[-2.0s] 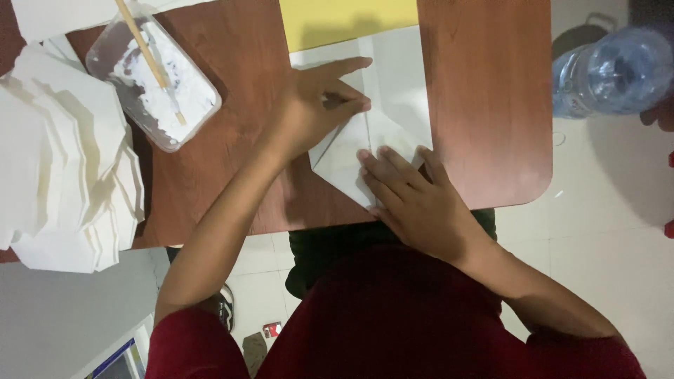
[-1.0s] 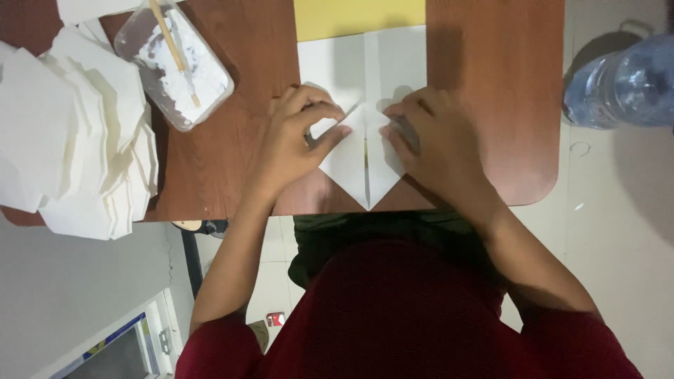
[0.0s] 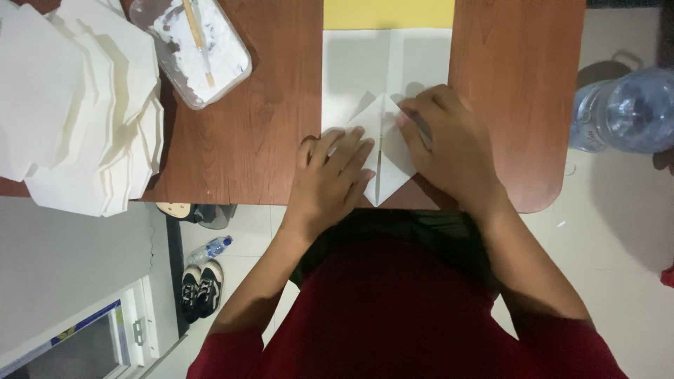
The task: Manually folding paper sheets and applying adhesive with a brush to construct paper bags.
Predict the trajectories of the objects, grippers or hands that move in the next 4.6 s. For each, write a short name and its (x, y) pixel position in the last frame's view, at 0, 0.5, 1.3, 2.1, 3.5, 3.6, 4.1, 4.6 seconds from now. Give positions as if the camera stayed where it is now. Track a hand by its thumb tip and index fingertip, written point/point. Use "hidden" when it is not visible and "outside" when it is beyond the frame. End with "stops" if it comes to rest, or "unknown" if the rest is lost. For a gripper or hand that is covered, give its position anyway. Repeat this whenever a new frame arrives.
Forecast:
left hand: (372, 167)/(371, 140) (365, 189)/(365, 156) (384, 193)/(380, 154) (370, 186)/(374, 162) (375, 116)/(366, 105) (377, 120)/(363, 108) (395, 94)/(378, 103) (393, 94)/(389, 94)
right hand: (399, 115)/(401, 110) (377, 100)/(376, 101) (383, 93)/(384, 94) (388, 136)/(393, 136) (398, 146)/(379, 141) (388, 146)/(376, 143) (389, 153)/(376, 145) (407, 173)/(380, 146)

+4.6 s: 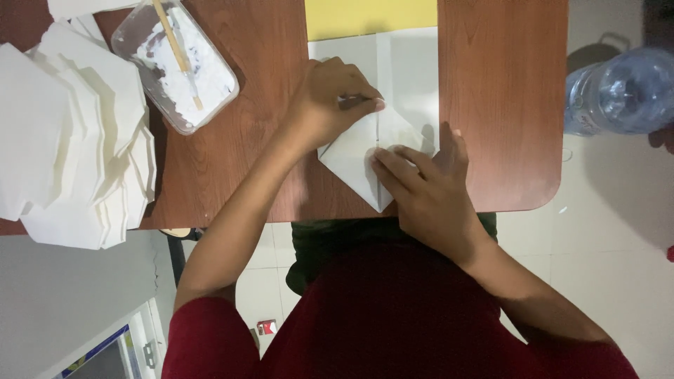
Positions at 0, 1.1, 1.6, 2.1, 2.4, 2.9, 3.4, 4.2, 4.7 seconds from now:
white folded paper bag: (377, 114) (379, 115) (380, 113) (382, 108) (381, 110) (382, 112) (381, 117) (379, 125) (381, 128)
left hand: (384, 104)/(380, 105) (384, 99)/(378, 104) (384, 99)/(378, 108) (380, 116)/(382, 121) (386, 142)/(384, 138) (384, 146)/(384, 143) (384, 142)/(382, 143) (381, 148)/(381, 147) (380, 164)/(383, 162)
right hand: (404, 182)/(375, 158) (401, 182)/(372, 155) (386, 178)/(374, 146) (389, 182)/(376, 148) (384, 186)/(378, 158) (388, 196)/(383, 160) (386, 193)/(379, 162) (389, 212)/(383, 175) (402, 203)/(401, 162)

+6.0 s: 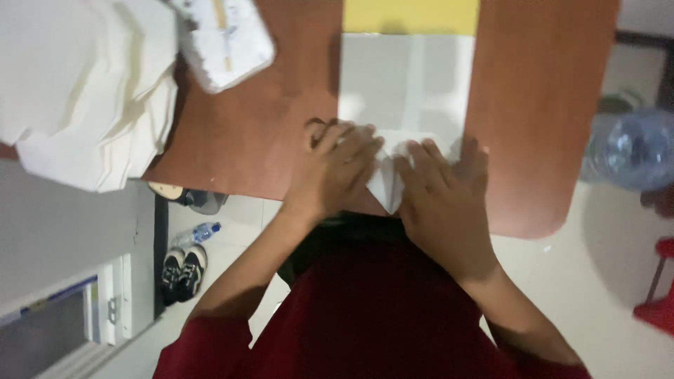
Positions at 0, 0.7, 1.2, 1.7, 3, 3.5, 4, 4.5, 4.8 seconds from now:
white folded paper bag: (400, 116) (399, 117) (399, 117) (399, 117) (399, 117) (437, 114) stops
clear plastic glue tub: (223, 29) (223, 29) (242, 47) (259, 62) (254, 72) stops
wooden-handled glue brush: (219, 6) (219, 6) (219, 6) outside (578, 128) (567, 261) (548, 300) (557, 291) (563, 267)
left hand: (376, 157)/(378, 144) (296, 157)/(291, 132) (224, 132)/(195, 99) (230, 135)/(219, 131) (367, 174)/(383, 149) (421, 169)/(454, 144) (418, 170)/(449, 149) stops
right hand: (406, 189)/(397, 156) (313, 85)/(313, 81) (268, 134)/(262, 124) outside (673, 146)/(645, 145) (602, 276)/(585, 266) (534, 290)/(511, 268) (543, 276)/(522, 264) (575, 264)/(559, 260)

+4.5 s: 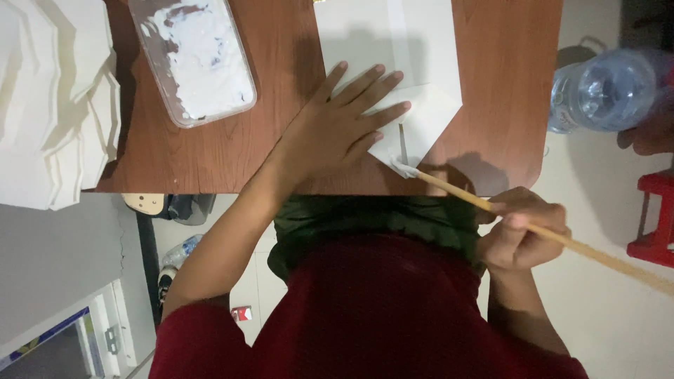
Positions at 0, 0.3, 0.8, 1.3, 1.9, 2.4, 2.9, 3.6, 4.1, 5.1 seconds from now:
wooden-handled glue brush: (537, 228) (542, 202) (541, 246) (560, 229) (542, 193) (535, 246) (521, 217) (530, 229) (538, 225) (529, 221)
right hand: (520, 215)/(500, 210) (550, 197)/(535, 198) (538, 235)/(513, 230) (568, 230)/(549, 219) (569, 186)/(553, 190) (543, 248)/(510, 225) (554, 239)/(525, 216) (527, 229)/(493, 212) (549, 234)/(514, 217) (539, 234)/(513, 219)

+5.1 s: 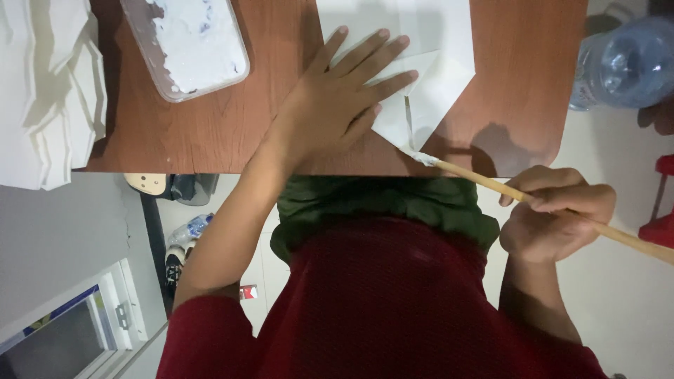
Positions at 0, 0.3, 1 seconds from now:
wooden-handled glue brush: (550, 207) (544, 193) (561, 167)
right hand: (556, 220)/(528, 203) (561, 200)/(512, 187) (632, 186)/(591, 181)

